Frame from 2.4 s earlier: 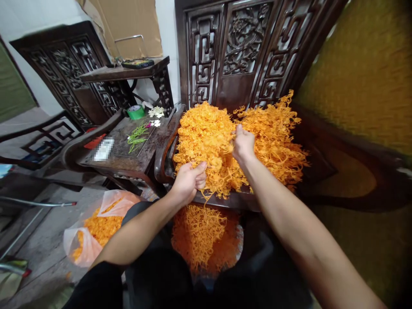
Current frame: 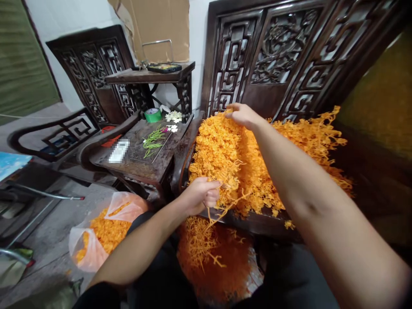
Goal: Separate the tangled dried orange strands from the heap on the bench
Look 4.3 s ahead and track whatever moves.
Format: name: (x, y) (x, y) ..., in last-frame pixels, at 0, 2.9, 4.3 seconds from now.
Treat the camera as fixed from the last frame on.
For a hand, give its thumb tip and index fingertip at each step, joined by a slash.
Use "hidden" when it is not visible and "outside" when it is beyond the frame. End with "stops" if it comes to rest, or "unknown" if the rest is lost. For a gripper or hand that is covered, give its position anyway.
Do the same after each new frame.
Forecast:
orange branched sprig: (220, 202) (218, 187) (230, 218)
left hand: (227, 184)/(211, 189) (225, 175)/(224, 180) (228, 204)/(225, 218)

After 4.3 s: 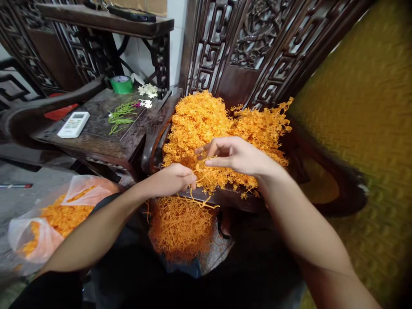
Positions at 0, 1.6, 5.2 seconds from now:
orange branched sprig: (197, 189) (188, 192) hidden
left hand: (197, 178)/(193, 191) (196, 172)/(200, 178) (268, 214)/(257, 210)
right hand: (204, 160)/(213, 155) (213, 97)/(215, 69) (319, 119)/(318, 118)

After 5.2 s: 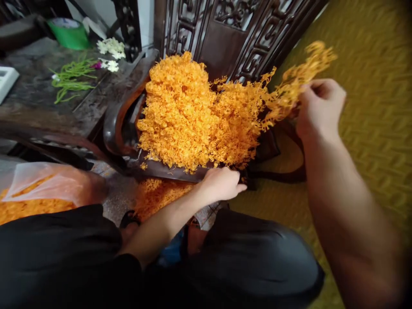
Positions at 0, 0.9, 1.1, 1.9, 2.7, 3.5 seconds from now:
orange branched sprig: (297, 83) (227, 134) (223, 152) (235, 162) (196, 161) (224, 171)
left hand: (244, 187)/(234, 184) (191, 113)/(196, 107) (176, 131)/(184, 132) (217, 141)/(219, 133) (204, 126)/(213, 124) (150, 168)/(148, 167)
right hand: (297, 89)/(296, 88) (220, 117)/(220, 124) (210, 152)/(216, 150) (231, 137)/(221, 138) (196, 143)/(198, 149) (221, 138)/(215, 147)

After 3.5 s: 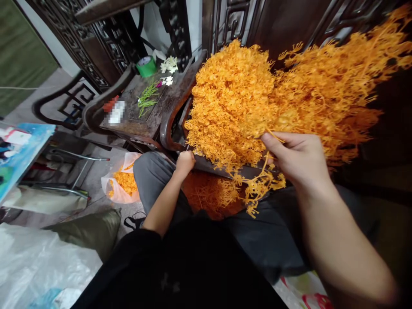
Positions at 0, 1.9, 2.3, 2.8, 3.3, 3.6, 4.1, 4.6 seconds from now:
orange branched sprig: (263, 172) (228, 107) (224, 100) (234, 106) (225, 137) (215, 128) (235, 129) (236, 138)
left hand: (195, 161)/(193, 160) (228, 108)/(225, 125) (221, 108)/(219, 122) (232, 125)/(224, 139) (226, 125)/(217, 139) (212, 118)/(207, 133) (232, 135)/(227, 149) (242, 144)/(233, 156)
right hand: (259, 136)/(256, 144) (219, 59)/(233, 80) (222, 61)/(219, 74) unknown

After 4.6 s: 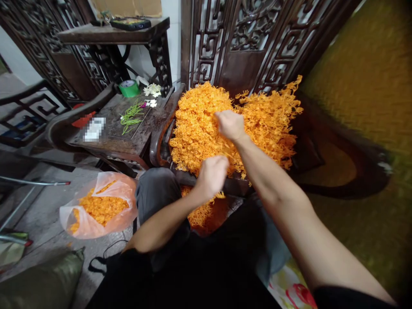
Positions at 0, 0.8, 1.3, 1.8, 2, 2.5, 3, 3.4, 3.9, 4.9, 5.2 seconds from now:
orange branched sprig: (224, 154) (217, 142) (211, 146) (207, 147) (202, 148) (197, 150) (182, 144) hidden hidden hidden hidden
orange branched sprig: hidden hidden hidden hidden hidden hidden hidden (248, 127) (217, 147) (192, 119) (200, 130)
left hand: (229, 160)/(223, 169) (206, 144)/(207, 153) (208, 146)/(202, 156) (205, 146)/(195, 161) (201, 141)/(196, 157) (199, 142)/(185, 151) (197, 142)/(181, 149) (207, 197)/(196, 186) (217, 155)/(199, 156) (198, 120)/(192, 123) (208, 129)/(199, 133)
right hand: (221, 118)/(218, 116) (233, 123)/(232, 131) (214, 139)/(215, 142) (234, 120)/(232, 124) (220, 126)/(221, 129) (199, 159)/(206, 163) (220, 126)/(222, 124) (249, 117)/(241, 119) (227, 149)/(227, 136) (239, 145)/(242, 145) (233, 129)/(237, 124)

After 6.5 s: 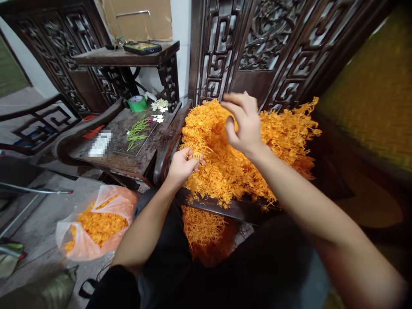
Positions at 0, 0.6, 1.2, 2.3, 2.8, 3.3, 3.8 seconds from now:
orange branched sprig: hidden hidden hidden (242, 182) (243, 187) (236, 190) (227, 181)
right hand: (221, 124)/(214, 111) (227, 209)/(210, 209) (222, 123)/(218, 117) (248, 177)/(239, 168) (244, 177)/(239, 163) (251, 169)/(254, 167) (230, 206)/(232, 208)

